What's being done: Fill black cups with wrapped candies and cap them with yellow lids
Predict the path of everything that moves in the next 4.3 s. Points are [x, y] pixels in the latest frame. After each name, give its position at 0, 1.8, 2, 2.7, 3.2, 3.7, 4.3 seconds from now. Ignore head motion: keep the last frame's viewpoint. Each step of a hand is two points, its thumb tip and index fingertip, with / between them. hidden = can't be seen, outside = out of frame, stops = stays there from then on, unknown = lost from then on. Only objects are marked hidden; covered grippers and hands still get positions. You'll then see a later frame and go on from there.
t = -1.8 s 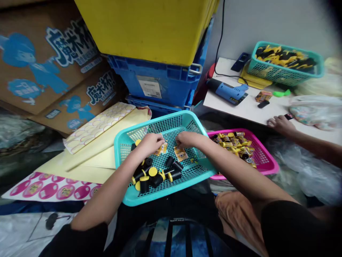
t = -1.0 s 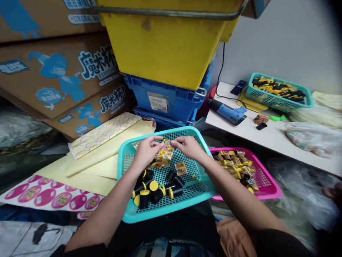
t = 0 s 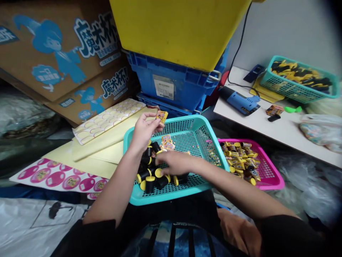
orange printed label sleeve: [161, 117] [169, 124] [168, 124] hidden hidden hidden hidden
orange printed label sleeve: hidden hidden hidden hidden [167, 143] [169, 140] [169, 128]
left hand: [162, 119]/[156, 117] [176, 127]/[174, 122] [167, 121]/[171, 120] [250, 138]/[248, 123] [160, 139]/[161, 140] [167, 134]/[169, 136] [171, 131]/[169, 135]
right hand: [161, 171]/[159, 165] [177, 120]/[172, 123] [185, 112]/[174, 120] [203, 112]/[198, 107] [171, 150]/[169, 148] [173, 140]/[175, 138] [172, 129]/[174, 129]

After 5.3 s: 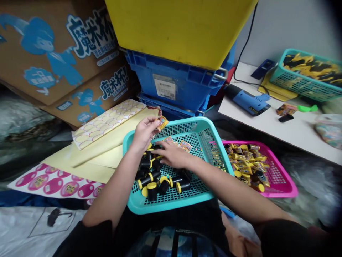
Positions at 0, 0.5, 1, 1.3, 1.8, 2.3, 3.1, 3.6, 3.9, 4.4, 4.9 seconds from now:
orange printed label sleeve: [162, 123] [159, 126] [159, 125] [160, 125] [160, 124] [164, 126] [165, 126] [166, 129] [170, 128] [227, 127] hidden
black cup with yellow lid: [156, 149] [167, 143] [171, 138] [173, 139] [173, 136] [173, 132] [173, 126] [172, 130] [173, 128] [231, 125] hidden
left hand: [161, 122]/[158, 121] [158, 119]/[159, 120] [159, 119]/[160, 120] [159, 119]/[160, 120] [159, 119]/[160, 119] [162, 121]/[163, 121] [172, 129]/[169, 123] [173, 131]/[171, 126] [172, 126]/[172, 124] [178, 134]/[179, 127] [166, 151]/[168, 149]
right hand: [162, 159]/[155, 152] [163, 150]/[165, 140] [174, 145]/[163, 134] [178, 142]/[166, 133] [173, 139]/[165, 133] unknown

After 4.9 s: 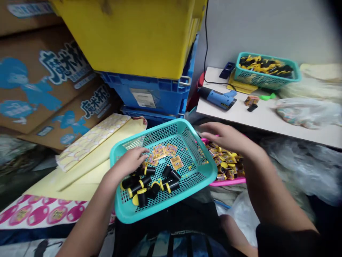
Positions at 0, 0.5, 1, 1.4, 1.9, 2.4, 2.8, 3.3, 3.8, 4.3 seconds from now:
black cup with yellow lid: hidden [156, 150] [171, 134] [170, 135] [163, 136] [163, 131] [164, 133] [163, 122] [159, 127] [159, 130]
orange printed label sleeve: hidden hidden [154, 159] [153, 156] [149, 135] [152, 132] [154, 135] [153, 130] [150, 133] [151, 134]
left hand: [149, 156]/[151, 153] [153, 149]/[155, 150] [154, 155]/[156, 153] [153, 154]/[153, 153] [152, 134]/[149, 135] [150, 133]/[146, 135] [153, 134]/[150, 129] [150, 131]/[150, 131] stops
right hand: [201, 134]/[199, 128] [158, 156]/[153, 156] [162, 128]/[162, 130] [162, 128]/[162, 131] [153, 138]/[153, 138] [153, 131]/[156, 135] [155, 129]/[159, 137] [167, 121]/[166, 118] [163, 125]/[162, 124] [161, 131]/[160, 127]

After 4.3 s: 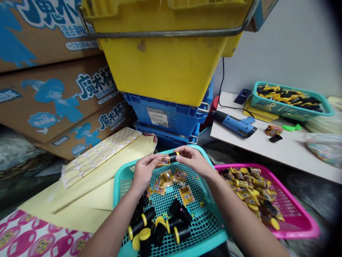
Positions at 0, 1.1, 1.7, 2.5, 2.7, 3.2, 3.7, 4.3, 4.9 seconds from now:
black cup with yellow lid: [173, 157] [167, 160] [271, 175] hidden hidden hidden hidden hidden hidden
orange printed label sleeve: hidden hidden hidden hidden hidden [177, 171] [174, 166] [173, 152] [153, 157]
left hand: [161, 157]/[161, 156] [165, 161]/[166, 155] [173, 166]/[177, 160] [169, 167]/[172, 165] [168, 168]/[171, 165] [168, 164]/[170, 165] [171, 164]/[168, 157] [168, 165]/[164, 154] [152, 153]/[150, 142]
right hand: [175, 159]/[174, 153] [175, 155]/[166, 154] [259, 176]/[260, 174] [173, 174]/[171, 171] [177, 171]/[176, 169] [178, 170]/[176, 169] [178, 162]/[172, 158] [172, 154]/[173, 156] [152, 190]/[147, 189]

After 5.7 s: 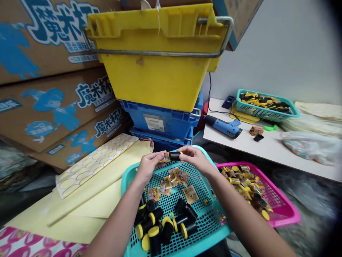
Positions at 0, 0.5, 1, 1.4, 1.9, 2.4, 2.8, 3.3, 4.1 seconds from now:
left hand: [164, 154]/[165, 152] [174, 162]/[171, 154] [176, 162]/[175, 155] [175, 159]/[174, 153] [154, 163]/[151, 155] [152, 163]/[152, 156] [158, 176]/[159, 175] [162, 171]/[162, 173] [159, 169]/[160, 170]
right hand: [179, 157]/[178, 153] [175, 162]/[175, 155] [178, 157]/[172, 157] [181, 155]/[172, 153] [248, 165]/[249, 164] [185, 181]/[181, 174] [169, 175]/[168, 174] [163, 180]/[164, 177] [173, 172]/[172, 172]

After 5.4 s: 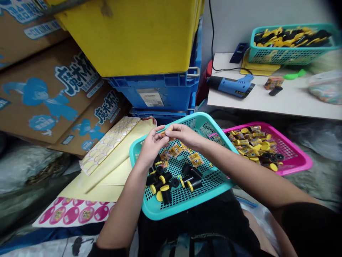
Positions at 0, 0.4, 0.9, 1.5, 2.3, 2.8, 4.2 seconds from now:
orange printed label sleeve: [165, 133] [154, 132] [161, 133] [166, 134] [162, 135] [167, 138] [166, 136]
black cup with yellow lid: hidden hidden [174, 139] [175, 130] [170, 134] [174, 136] [170, 133]
left hand: [170, 138]/[165, 127] [158, 132]/[149, 126] [160, 132]/[162, 131] [164, 133]/[168, 130] [172, 140]/[167, 133] [176, 141]/[173, 134] [167, 137]/[167, 130]
right hand: [165, 133]/[168, 135] [159, 161]/[156, 162] [174, 146]/[169, 140] [177, 132]/[179, 129] [172, 139]/[173, 133] [178, 130]/[166, 134] [173, 136]/[169, 129]

